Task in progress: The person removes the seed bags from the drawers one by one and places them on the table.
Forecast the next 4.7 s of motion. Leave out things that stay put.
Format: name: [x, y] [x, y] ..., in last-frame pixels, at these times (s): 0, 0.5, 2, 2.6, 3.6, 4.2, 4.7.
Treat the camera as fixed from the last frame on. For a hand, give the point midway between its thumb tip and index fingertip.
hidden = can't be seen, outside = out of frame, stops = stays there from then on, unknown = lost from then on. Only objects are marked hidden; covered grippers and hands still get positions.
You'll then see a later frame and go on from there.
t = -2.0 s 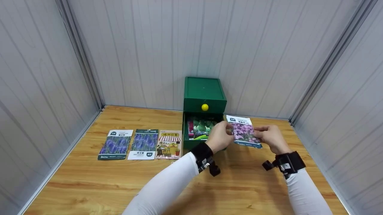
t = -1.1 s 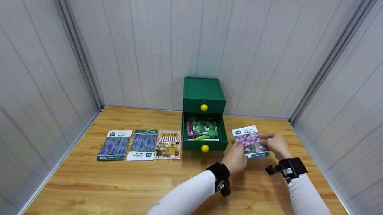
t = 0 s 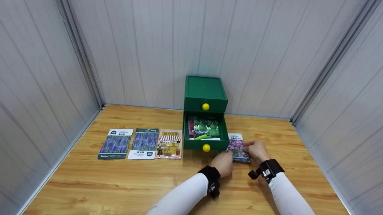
pink-purple flower seed packet: [237, 148] [236, 147] [235, 147] [229, 151] stops
left hand: [229, 160] [227, 160] [229, 160] [231, 167] [203, 124] [198, 127] [198, 130]
right hand: [241, 146] [240, 146] [240, 144] [239, 135] [221, 123] [214, 127] [215, 127]

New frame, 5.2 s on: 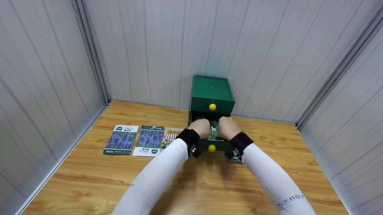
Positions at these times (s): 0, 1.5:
left hand: [206, 131] [201, 124]

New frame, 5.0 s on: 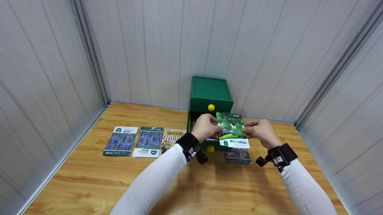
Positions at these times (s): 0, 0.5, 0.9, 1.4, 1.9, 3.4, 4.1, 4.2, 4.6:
green vegetable seed packet: [232, 130] [238, 129] [243, 130] [249, 132] [254, 135] [262, 147] [260, 151] stops
left hand: [218, 124] [224, 125] [229, 126] [237, 129] [244, 133] [255, 152] [254, 157] [255, 157] [257, 156]
right hand: [240, 126] [247, 126] [252, 126] [258, 128] [262, 130] [270, 144] [268, 148] stops

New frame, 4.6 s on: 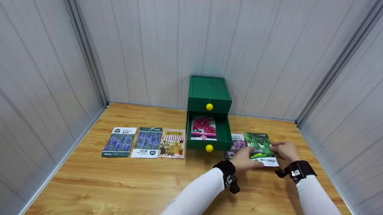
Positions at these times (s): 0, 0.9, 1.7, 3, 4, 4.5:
left hand: [257, 155] [257, 155] [258, 157] [258, 159] [246, 134] [216, 113]
right hand: [269, 145] [269, 144] [268, 146] [269, 146] [249, 125] [235, 119]

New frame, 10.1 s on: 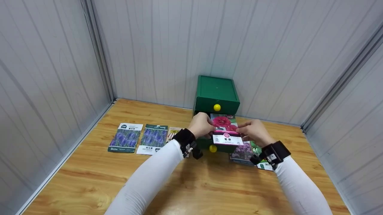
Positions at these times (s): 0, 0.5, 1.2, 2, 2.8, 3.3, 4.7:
red flower seed packet: [226, 129] [230, 130] [239, 130] [248, 130] [258, 133] [263, 136] [274, 152]
left hand: [213, 128] [217, 129] [225, 128] [235, 129] [244, 131] [250, 138] [267, 161]
right hand: [234, 128] [238, 128] [247, 127] [257, 127] [267, 129] [272, 132] [282, 149]

